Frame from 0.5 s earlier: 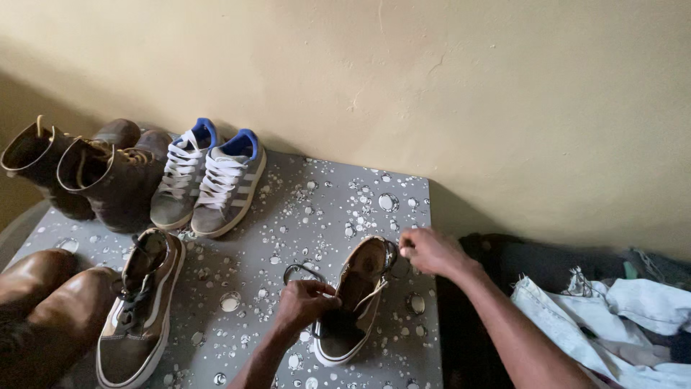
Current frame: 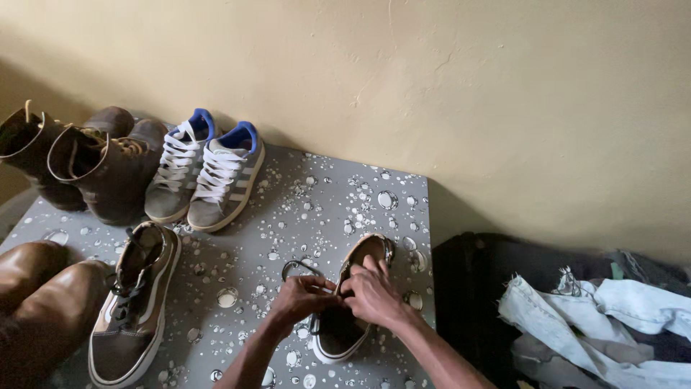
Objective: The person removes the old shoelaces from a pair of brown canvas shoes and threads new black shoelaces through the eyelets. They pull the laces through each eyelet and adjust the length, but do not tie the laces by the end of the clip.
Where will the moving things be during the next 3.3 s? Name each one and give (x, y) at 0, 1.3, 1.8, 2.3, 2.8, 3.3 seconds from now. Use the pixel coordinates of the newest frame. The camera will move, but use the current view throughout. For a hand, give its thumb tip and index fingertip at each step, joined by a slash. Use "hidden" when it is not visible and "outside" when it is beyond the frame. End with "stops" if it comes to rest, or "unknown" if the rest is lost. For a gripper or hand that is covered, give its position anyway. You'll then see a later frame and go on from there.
black shoelace: (300, 267) (513, 231) (476, 136) (346, 218) (414, 238) (504, 264)
left hand: (336, 301)/(331, 292) (340, 302)/(333, 295) (379, 291)/(375, 256) (345, 194)/(354, 220) (442, 269)/(477, 227) (368, 287)/(370, 274)
right hand: (349, 304)/(346, 295) (681, 159)/(676, 161) (593, 37)/(592, 42) (380, 248)/(384, 248) (359, 275)/(353, 252) (576, 213)/(575, 219)

